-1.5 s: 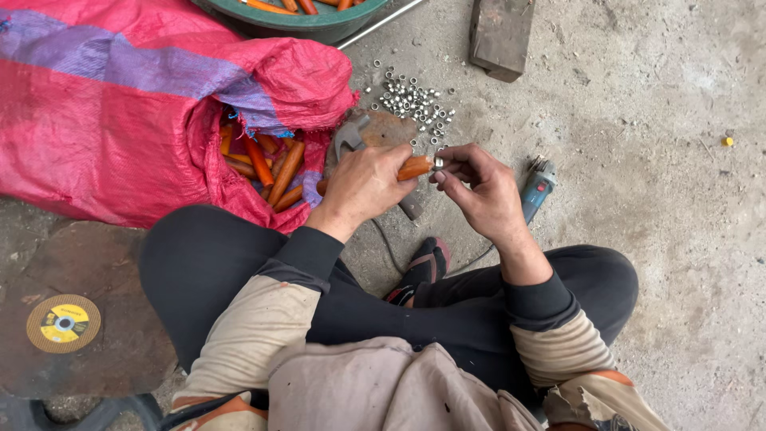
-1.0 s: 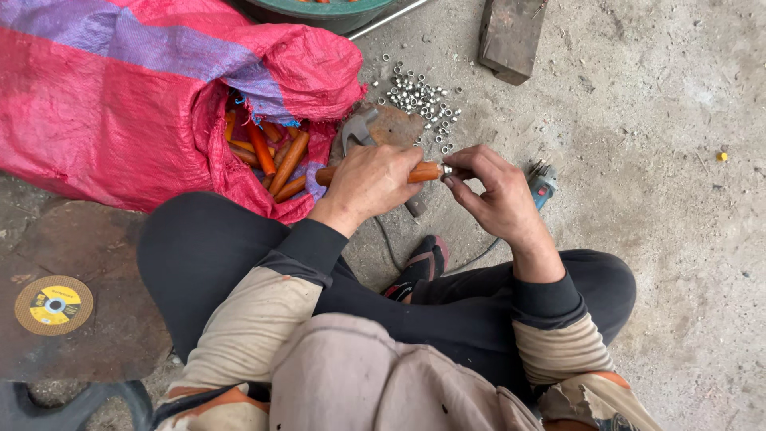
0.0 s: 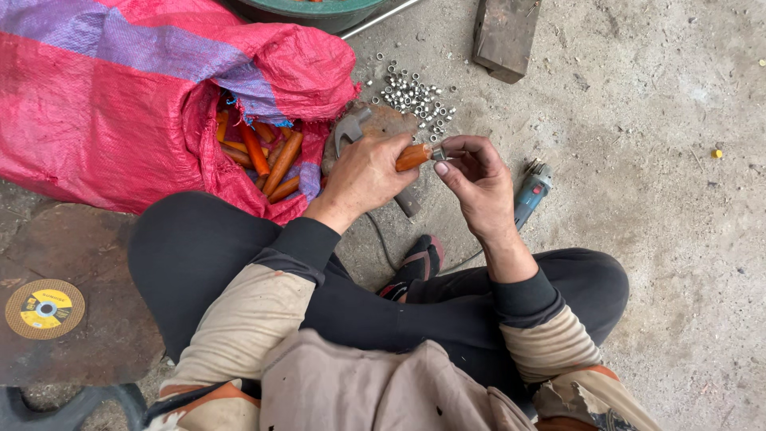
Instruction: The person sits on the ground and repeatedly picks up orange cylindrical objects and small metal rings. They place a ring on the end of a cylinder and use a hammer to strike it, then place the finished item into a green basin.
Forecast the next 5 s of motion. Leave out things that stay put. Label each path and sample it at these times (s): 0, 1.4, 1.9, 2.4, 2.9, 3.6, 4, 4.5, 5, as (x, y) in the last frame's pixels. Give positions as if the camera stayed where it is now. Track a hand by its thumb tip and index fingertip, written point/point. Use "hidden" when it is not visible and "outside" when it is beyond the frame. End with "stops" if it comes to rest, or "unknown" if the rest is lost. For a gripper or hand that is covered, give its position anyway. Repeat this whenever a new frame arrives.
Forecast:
claw hammer: (373, 159) (372, 139) (515, 122) (417, 144) (415, 143) (424, 136) (481, 134) (448, 138) (421, 132)
brownish-orange wooden handle: (381, 166) (320, 101) (390, 116) hidden hidden hidden (384, 132) (375, 109) hidden
small metal ring: (438, 153) (308, 76) (395, 107) hidden hidden hidden (396, 78) (380, 98) hidden
left hand: (417, 170)/(406, 154) (340, 76)/(329, 93) (409, 113)/(399, 115) (401, 118)/(401, 99) (407, 117)/(402, 105) (399, 117)/(393, 96) (409, 99)/(390, 87) (397, 107)/(386, 106) (390, 117)/(388, 108)
right hand: (441, 169)/(449, 146) (384, 177)/(389, 175) (473, 169)/(481, 153) (415, 165)/(434, 169) (419, 163)/(439, 166) (425, 166)/(433, 179) (475, 148)/(468, 165) (440, 165)/(445, 181) (414, 164)/(431, 172)

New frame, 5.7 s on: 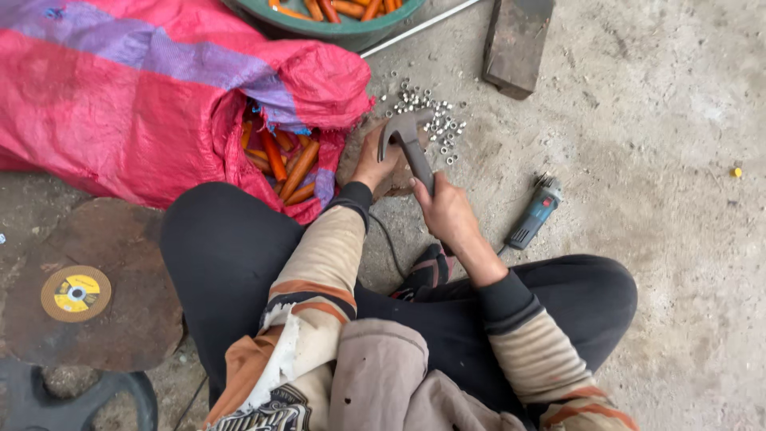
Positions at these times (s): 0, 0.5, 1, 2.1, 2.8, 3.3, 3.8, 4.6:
claw hammer: (415, 158) (416, 155) (421, 149) (419, 188) (393, 201) stops
brownish-orange wooden handle: hidden hidden hidden (431, 166) (461, 2) stops
small metal ring: hidden hidden hidden (473, 117) outside outside hidden hidden
left hand: (405, 135)/(402, 119) (404, 137)/(402, 123) (407, 134)/(401, 124) (430, 117)/(454, 122) (358, 63)/(362, 75) (308, 130)/(304, 135) (293, 197)/(291, 209) (258, 126)/(244, 122)
right hand: (411, 176)/(433, 181) (415, 176)/(439, 176) (419, 173)/(440, 181) (408, 190)/(414, 196) (413, 217)/(420, 214) (420, 217)/(421, 224) (399, 207)/(401, 212) (409, 185)/(411, 190)

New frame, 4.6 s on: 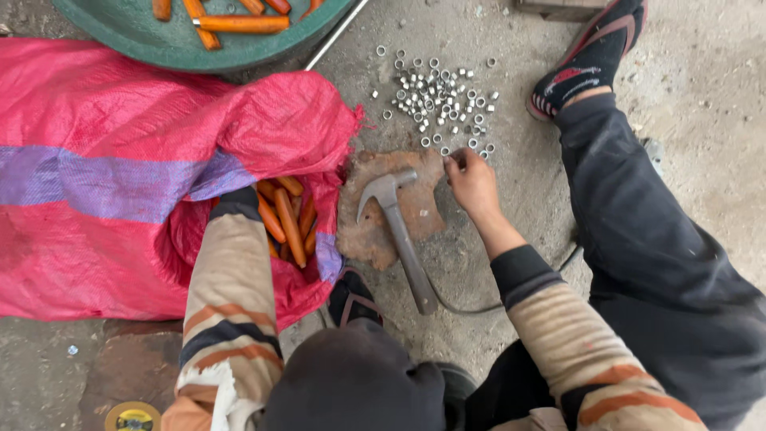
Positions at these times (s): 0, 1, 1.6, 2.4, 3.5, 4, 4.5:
orange wood-grain handle: hidden hidden (377, 293) (391, 329) (378, 308) (341, 284) (357, 222)
small metal ring: (455, 160) (494, 152) (474, 311) (460, 358) (432, 317) hidden hidden
left hand: (247, 119)/(233, 116) (302, 224)/(292, 220) (395, 313)/(388, 274) (415, 347)/(409, 319) (390, 333)/(389, 308) (362, 309)/(356, 286) (384, 229)/(356, 207)
right hand: (448, 162)/(453, 163) (490, 153)/(495, 142) (481, 331)/(477, 301) (466, 369)/(462, 352) (426, 332)/(430, 317) (486, 290)/(480, 290) (467, 154)/(478, 147)

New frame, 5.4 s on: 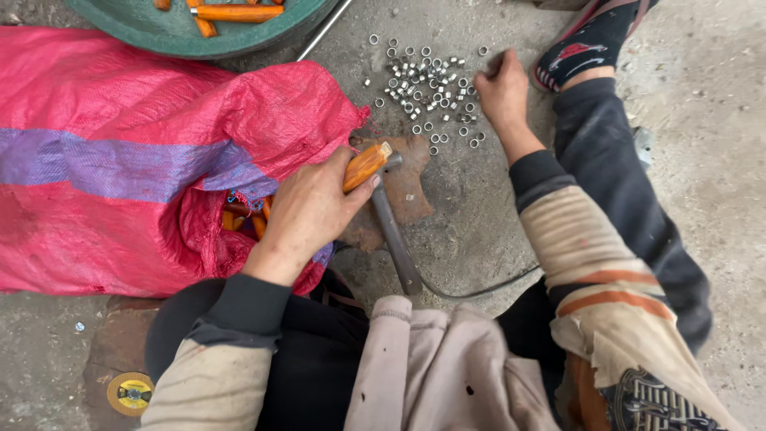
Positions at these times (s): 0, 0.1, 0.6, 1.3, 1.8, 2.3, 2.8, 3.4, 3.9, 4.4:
claw hammer: (388, 220) (388, 220) (388, 220) (388, 220) (462, 198) (478, 304) (443, 279) (416, 286) (513, 340) (460, 345)
orange wood-grain handle: (351, 177) (354, 178) (374, 225) (372, 212) (367, 167) (411, 151) (420, 150) (412, 168) (404, 187) (420, 140)
small metal ring: hidden (465, 67) (431, 220) (386, 187) (362, 149) (416, 138) (427, 138) (415, 129) (400, 117) (424, 131)
left hand: (376, 182)/(349, 166) (379, 182)/(353, 166) (396, 242)/(379, 210) (405, 221)/(390, 180) (402, 164)/(394, 166) (435, 152)/(427, 140) (442, 151)/(434, 126) (433, 156)/(428, 127) (408, 152)/(410, 127) (444, 142)/(440, 137)
right hand: (479, 71)/(494, 64) (466, 67)/(468, 47) (430, 236)/(425, 204) (432, 208)/(447, 157) (450, 200)/(464, 194) (487, 309)/(518, 288) (458, 277)/(500, 267) (435, 268)/(476, 252) (508, 300)/(522, 293) (472, 310)/(499, 290)

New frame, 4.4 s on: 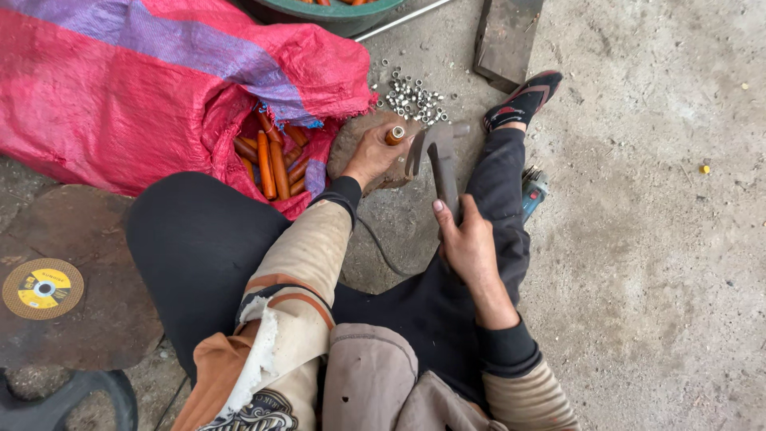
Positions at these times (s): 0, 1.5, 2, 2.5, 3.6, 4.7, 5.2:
claw hammer: (444, 180) (410, 204) (384, 194) (370, 211) stops
orange wood-grain handle: (394, 138) (398, 147) (400, 162) outside hidden outside outside
small metal ring: (399, 132) (392, 89) (389, 99) hidden hidden hidden hidden
left hand: (410, 141)/(407, 139) (391, 122)/(388, 126) (371, 127)/(393, 136) (298, 30)/(305, 40) (262, 189)/(243, 202) (348, 167)/(334, 159) (350, 163)/(335, 155)
right hand: (435, 202)/(447, 206) (396, 208)/(402, 215) (368, 215)/(383, 204) (384, 217)/(391, 219) (393, 199)/(395, 203) (379, 179)/(379, 179) (395, 152)/(400, 153)

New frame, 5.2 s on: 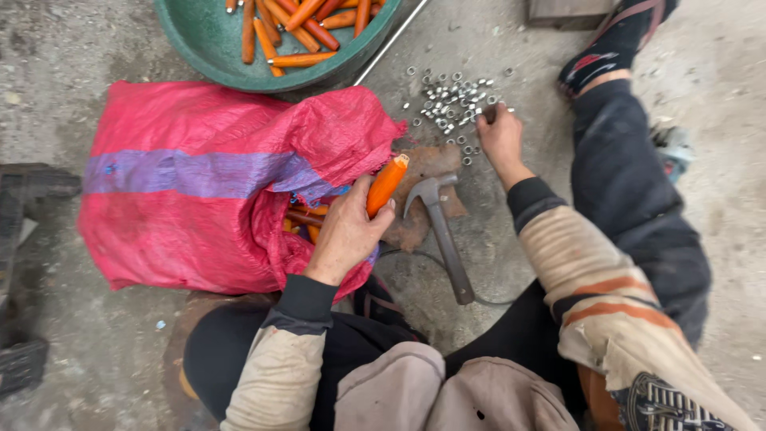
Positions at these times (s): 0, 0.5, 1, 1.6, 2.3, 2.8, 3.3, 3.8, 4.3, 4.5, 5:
claw hammer: (442, 232) (442, 232) (442, 232) (442, 232) (463, 248) (442, 233) (439, 226) (433, 230) (459, 225) (476, 237) (438, 249)
bright orange wooden handle: (384, 188) (413, 214) (423, 270) (360, 191) (421, 171) (418, 167) (414, 159) (412, 171) (410, 183) (408, 185) (405, 162)
small metal ring: (483, 115) (455, 195) (465, 276) (352, 170) (425, 161) (421, 158) (416, 150) (411, 142) (405, 133) (404, 138) hidden
left hand: (392, 202)/(374, 195) (413, 240)/(394, 197) (425, 295)/(408, 259) (390, 192)/(371, 170) (442, 171)/(433, 165) (438, 169)/(439, 157) (441, 162)/(436, 154) (438, 154)/(431, 150) (428, 159)/(405, 143) (419, 159)/(409, 144) (432, 163)/(428, 149)
right hand: (480, 114)/(488, 112) (465, 204)/(456, 178) (474, 286)/(467, 261) (470, 192)/(487, 170) (470, 275)/(496, 244) (451, 265)/(480, 245) (445, 258)/(477, 247) (438, 257)/(470, 246) (452, 238)/(475, 230) (465, 240)/(486, 239) (437, 270)/(472, 252)

